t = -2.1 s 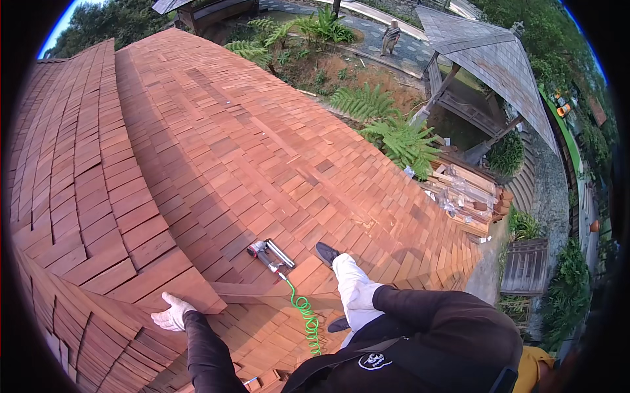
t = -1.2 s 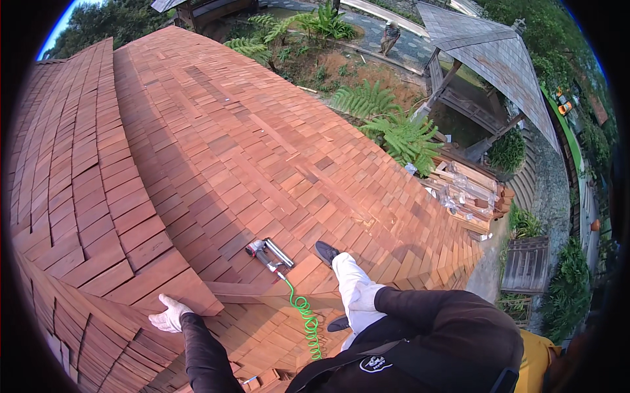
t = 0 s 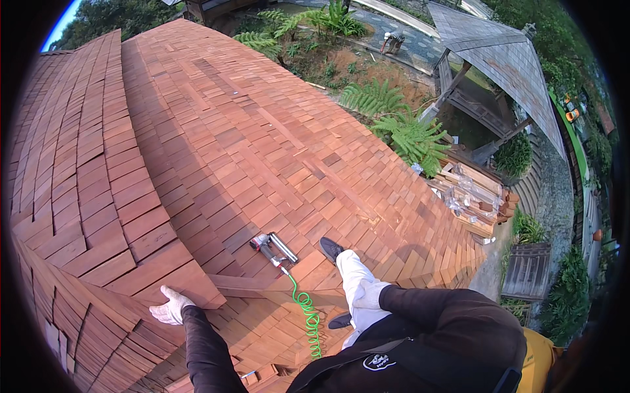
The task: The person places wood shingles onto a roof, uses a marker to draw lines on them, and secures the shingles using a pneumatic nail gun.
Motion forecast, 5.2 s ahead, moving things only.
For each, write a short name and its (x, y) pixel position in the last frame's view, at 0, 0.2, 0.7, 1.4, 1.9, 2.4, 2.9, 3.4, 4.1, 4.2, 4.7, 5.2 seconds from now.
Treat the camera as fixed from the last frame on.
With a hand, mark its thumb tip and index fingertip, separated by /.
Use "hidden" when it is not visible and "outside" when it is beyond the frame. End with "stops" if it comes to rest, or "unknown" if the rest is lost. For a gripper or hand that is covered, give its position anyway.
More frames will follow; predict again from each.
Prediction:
right hand: (356, 304)/(366, 286) (355, 304)/(366, 285) (354, 303)/(365, 284) (355, 303)/(366, 283) (355, 302)/(365, 283) (358, 296)/(366, 276) (427, 34)/(455, 10) (365, 205)/(370, 189) (365, 254)/(372, 230) (351, 294)/(354, 275) (343, 300)/(344, 279) (327, 300)/(326, 283)

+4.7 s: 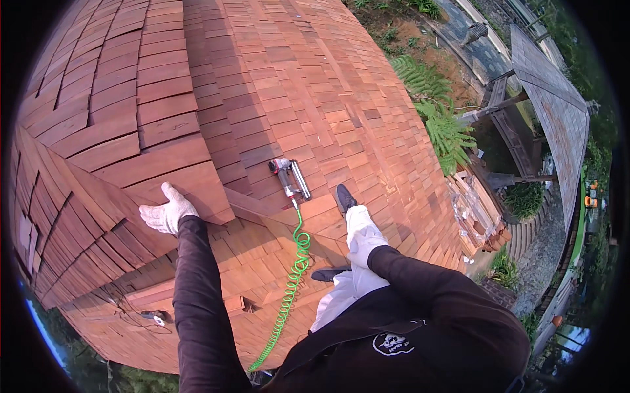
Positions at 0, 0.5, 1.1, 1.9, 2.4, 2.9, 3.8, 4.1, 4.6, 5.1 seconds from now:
long wooden ridge cap shingle: (244, 206) (244, 206) (244, 206) (244, 206) (244, 206) (233, 214) (232, 220) (231, 218) (227, 209) (234, 192)
left hand: (166, 183)/(141, 208) (167, 180)/(139, 209) (166, 188)/(140, 215) (162, 187)/(140, 209) (158, 191)/(146, 195) (199, 227)/(182, 236) (279, 252)/(279, 266) (278, 250)/(279, 264) (268, 245)/(263, 257) (270, 242)/(263, 246)
right hand: (351, 256)/(359, 235) (337, 251)/(341, 232) (356, 238)/(357, 229) (370, 213)/(369, 206) (335, 206)/(333, 199) (264, 219)/(255, 195) (261, 216)/(254, 192) (261, 216)/(253, 192) (252, 216)/(245, 191) (255, 222)/(248, 197)

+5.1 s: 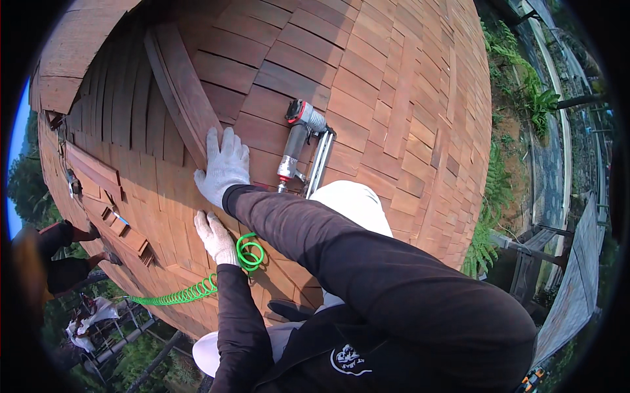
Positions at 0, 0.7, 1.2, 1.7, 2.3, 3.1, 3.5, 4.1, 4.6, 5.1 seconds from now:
long wooden ridge cap shingle: (183, 90) (149, 117) (149, 117) (158, 112) (156, 139) (152, 138) (151, 133) (169, 129) (165, 126) (163, 123)
left hand: (209, 215)/(201, 211) (219, 211)/(205, 210) (217, 209)/(205, 208) (227, 196)/(204, 194) (242, 190)/(207, 186) (242, 182)/(207, 184) (241, 183)/(207, 184) (218, 214)/(209, 226) (214, 192)/(196, 210) (222, 193)/(201, 208)
right hand: (201, 172)/(217, 128) (202, 160)/(219, 117) (202, 158)/(220, 116) (213, 131)/(221, 120) (201, 143)/(222, 106) (199, 141)/(223, 104) (200, 140)/(224, 103) (195, 140)/(222, 101) (198, 139)/(227, 103) (206, 139)/(235, 107)

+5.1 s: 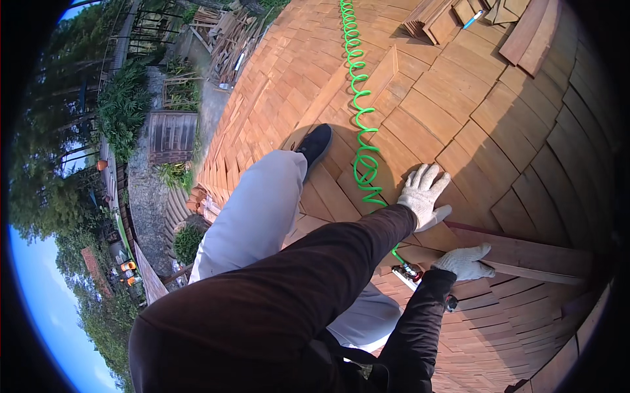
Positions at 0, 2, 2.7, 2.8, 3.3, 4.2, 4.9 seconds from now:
long wooden ridge cap shingle: (522, 257) (529, 262) (534, 258) (536, 266) (533, 261) stops
left hand: (446, 209)/(447, 173) (266, 365)/outside (481, 194)/(493, 170) (495, 152)/(495, 131) (434, 62)/(427, 62) (415, 87)/(415, 76) (440, 234)/(464, 218)
right hand: (489, 244)/(491, 269) (481, 224)/(508, 234) (482, 233)/(503, 234) (482, 236)/(503, 237) (482, 235)/(503, 235) (481, 229)/(501, 231) (480, 210)/(501, 213)

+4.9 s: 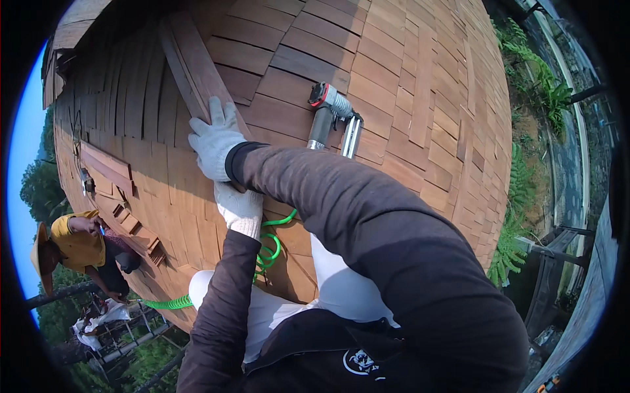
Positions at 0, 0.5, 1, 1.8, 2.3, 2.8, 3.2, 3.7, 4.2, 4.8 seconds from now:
long wooden ridge cap shingle: (195, 71) (203, 71) (224, 114) (226, 77) (233, 105) (223, 118) (226, 122) (228, 104) (247, 130) (252, 130)
left hand: (257, 174)/(228, 162) (249, 185)/(230, 180) (253, 186)/(232, 187) (272, 168)/(237, 171) (270, 173)/(230, 174) (265, 171)/(224, 179) (264, 171)/(224, 179) (265, 164)/(226, 178) (270, 158)/(235, 174) (270, 161)/(236, 178)
right hand: (202, 159)/(196, 136) (200, 165)/(190, 146) (222, 173)/(212, 158) (237, 163)/(222, 149) (234, 171)/(220, 155) (379, 197)/(370, 182) (522, 223)/(520, 217) (273, 123)/(254, 112) (206, 114)/(192, 99) (209, 118)/(195, 103)

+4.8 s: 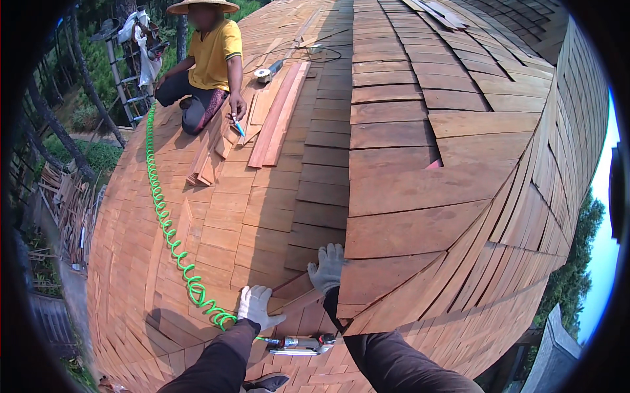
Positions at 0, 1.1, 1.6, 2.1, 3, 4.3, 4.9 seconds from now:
long wooden ridge cap shingle: (303, 291) (343, 265) (296, 282) (342, 335) (342, 335) hidden hidden
left hand: (283, 317)/(269, 291) (283, 315)/(270, 287) (273, 301)/(259, 276) (354, 241)/(359, 208) (345, 224)/(319, 212) (334, 255)/(302, 258) (332, 255)/(311, 262)
right hand: (311, 263)/(323, 249) (296, 292)/(302, 276) outside outside outside (496, 137)/(494, 125) (505, 142)/(504, 133)

